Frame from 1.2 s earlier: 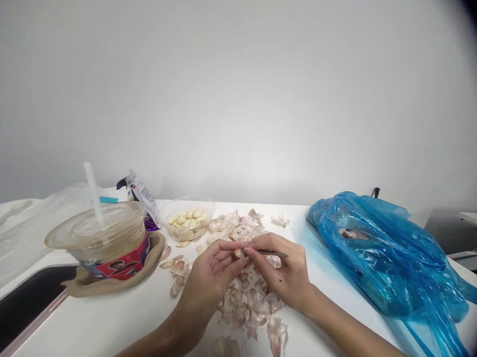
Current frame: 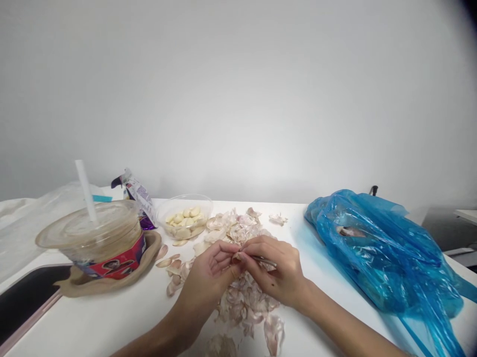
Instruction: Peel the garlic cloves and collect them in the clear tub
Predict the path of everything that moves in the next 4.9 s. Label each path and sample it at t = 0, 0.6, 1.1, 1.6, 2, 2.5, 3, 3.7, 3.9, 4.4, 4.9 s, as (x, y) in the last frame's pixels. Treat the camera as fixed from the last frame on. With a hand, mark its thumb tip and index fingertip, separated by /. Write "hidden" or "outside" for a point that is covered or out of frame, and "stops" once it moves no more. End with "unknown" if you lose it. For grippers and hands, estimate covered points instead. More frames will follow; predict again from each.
thin metal peeling tool: (261, 259) (258, 264) (258, 265) (263, 255) (267, 247) (272, 237) (267, 240) (265, 246) (266, 247) (267, 244) (272, 238)
left hand: (247, 261)/(239, 253) (252, 264)/(245, 259) (249, 262)/(244, 258) (257, 271)/(251, 265) (248, 260)/(254, 246) (246, 256)/(250, 244) (244, 260)/(238, 253) (246, 265)/(238, 254) (247, 263)/(241, 251) (245, 256)/(249, 243) (239, 253)/(238, 241)
right hand: (246, 257)/(241, 258) (246, 262)/(238, 263) (246, 263)/(238, 265) (243, 272)/(236, 274) (248, 263)/(236, 265) (260, 237)/(249, 239) (251, 246)/(252, 247) (248, 251)/(246, 252) (250, 249)/(246, 248) (255, 245)/(248, 245) (262, 237)/(255, 236)

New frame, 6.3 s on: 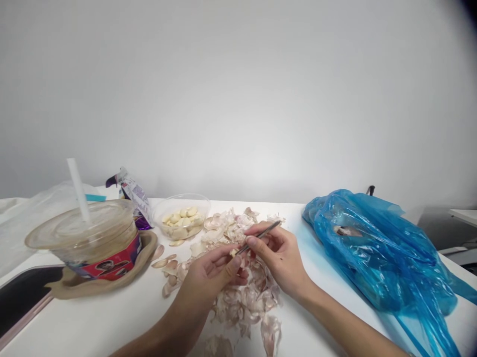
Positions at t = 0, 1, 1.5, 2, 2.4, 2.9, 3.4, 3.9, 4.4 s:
garlic clove: (238, 257) (237, 255) (238, 257) (233, 252) (234, 254) (233, 247) stops
thin metal peeling tool: (259, 237) (259, 234) (262, 231) (266, 222) (262, 228) (258, 228) (263, 227) (262, 228) (262, 231)
left hand: (241, 257)/(246, 248) (240, 250)/(246, 258) (239, 252)/(246, 261) (233, 246)/(242, 246) (236, 250)/(244, 247) (234, 246)/(240, 236) (235, 249)/(238, 244) (237, 252)/(236, 242) (237, 254)/(236, 243)
right hand: (249, 240)/(247, 236) (251, 234)/(250, 232) (255, 229)/(253, 229) (261, 219)/(258, 221) (254, 228)/(251, 231) (252, 226)/(250, 230) (259, 225)/(253, 230) (257, 229)/(251, 232) (256, 231)/(252, 236)

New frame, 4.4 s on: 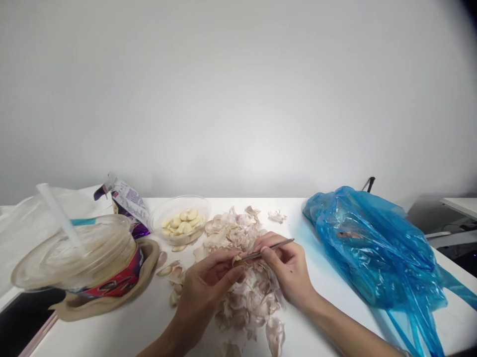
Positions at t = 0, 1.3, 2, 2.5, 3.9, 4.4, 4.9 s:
left hand: (243, 269)/(241, 255) (243, 271)/(241, 262) (246, 272)/(244, 267) (243, 270)/(242, 267) (247, 271)/(243, 268) (245, 269)/(242, 264) (251, 271)/(242, 272)
right hand: (263, 249)/(258, 254) (261, 244)/(260, 250) (262, 241)/(261, 251) (262, 241)/(261, 250) (259, 239)/(259, 250) (260, 239)/(258, 249) (258, 246)/(252, 252)

